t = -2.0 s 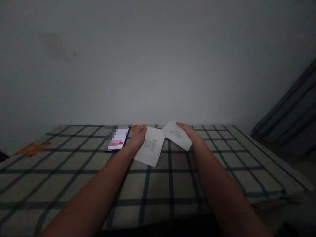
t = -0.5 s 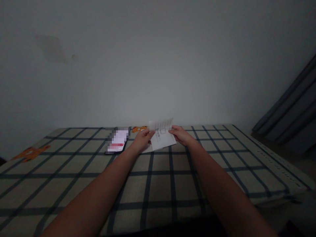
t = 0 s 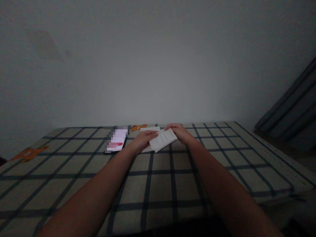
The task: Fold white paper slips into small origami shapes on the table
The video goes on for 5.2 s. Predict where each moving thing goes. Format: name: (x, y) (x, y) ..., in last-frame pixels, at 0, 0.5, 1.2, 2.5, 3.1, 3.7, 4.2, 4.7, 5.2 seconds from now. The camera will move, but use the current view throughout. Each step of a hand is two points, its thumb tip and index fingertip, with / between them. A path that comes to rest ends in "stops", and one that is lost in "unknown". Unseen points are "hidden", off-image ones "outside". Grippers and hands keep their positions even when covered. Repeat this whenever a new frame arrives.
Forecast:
white printed paper slip: (163, 140) (158, 129) (158, 137) (158, 137) (159, 132) (160, 129) (159, 127) stops
left hand: (158, 135)/(161, 134) (154, 131)/(152, 128) (155, 131)/(157, 130) (154, 131)/(155, 133) (155, 131)/(156, 135) (156, 132)/(157, 133) (155, 132)/(157, 132) (156, 132)/(156, 130) (155, 132)/(156, 133)

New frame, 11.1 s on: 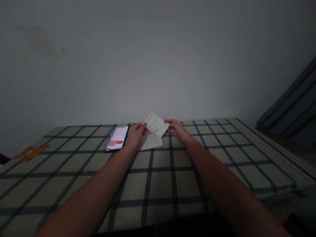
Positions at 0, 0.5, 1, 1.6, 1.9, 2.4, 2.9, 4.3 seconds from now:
white printed paper slip: (156, 124) (159, 124) (161, 131) (159, 139) (160, 137) stops
left hand: (147, 124)/(148, 125) (150, 128)/(150, 126) (156, 132)/(159, 129) (157, 132)/(159, 134) (156, 132)/(157, 133) (156, 130)/(158, 132) (156, 131)/(158, 132) (152, 127)/(156, 129)
right hand: (168, 124)/(166, 122) (166, 124)/(165, 124) (168, 122)/(165, 124) (163, 127)/(161, 128) (164, 127)/(163, 128) (164, 126)/(164, 128) (165, 125)/(166, 127) (167, 123)/(168, 126)

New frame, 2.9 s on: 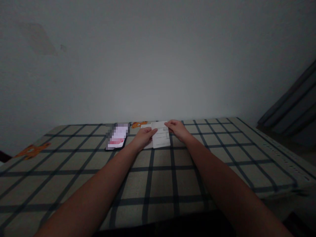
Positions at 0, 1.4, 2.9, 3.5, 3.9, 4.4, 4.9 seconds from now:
white printed paper slip: (160, 134) (162, 134) (162, 130) (160, 130) (161, 129) (161, 127) (160, 126)

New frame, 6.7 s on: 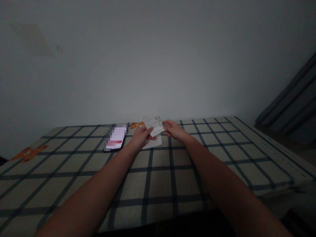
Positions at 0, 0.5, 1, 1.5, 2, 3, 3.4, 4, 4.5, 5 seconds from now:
white printed paper slip: (154, 124) (153, 123) (157, 129) (159, 134) (159, 135) (162, 136) (159, 130) (156, 134) (157, 133) (161, 127)
left hand: (154, 129)/(155, 128) (154, 130)/(156, 127) (152, 127)/(156, 127) (158, 135)/(158, 133) (158, 134)/(159, 131) (159, 137)/(161, 135) (156, 132)/(158, 128) (154, 128)/(155, 127) (153, 127)/(155, 126) (154, 129)/(154, 130)
right hand: (163, 127)/(161, 125) (162, 129)/(159, 127) (163, 126)/(163, 127) (162, 127)/(162, 129) (161, 127)/(160, 127) (162, 127)/(161, 127) (161, 126)/(159, 128) (160, 129)/(160, 133) (161, 126)/(160, 129) (164, 123)/(162, 124)

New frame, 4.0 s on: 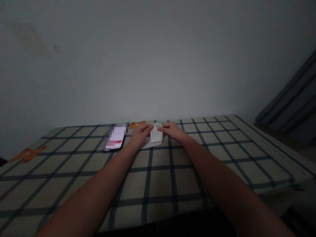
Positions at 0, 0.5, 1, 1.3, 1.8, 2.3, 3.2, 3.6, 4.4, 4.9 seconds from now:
white printed paper slip: (156, 133) (156, 132) (161, 126) (161, 123) (161, 126) (160, 128) (159, 129) (160, 131) stops
left hand: (153, 127)/(155, 126) (153, 127)/(155, 125) (154, 128)/(154, 130) (155, 129)/(155, 131) (153, 127)/(154, 125) (152, 127)/(153, 125) (155, 129)/(155, 131) (155, 130)/(153, 137) (156, 131)/(157, 135) (156, 130)/(158, 133)
right hand: (159, 129)/(159, 132) (161, 126)/(159, 128) (164, 123)/(162, 123) (163, 125)/(160, 123) (162, 128)/(159, 126) (162, 130)/(159, 128) (161, 131)/(158, 130) (161, 127)/(160, 128) (160, 129)/(159, 130) (161, 127)/(161, 129)

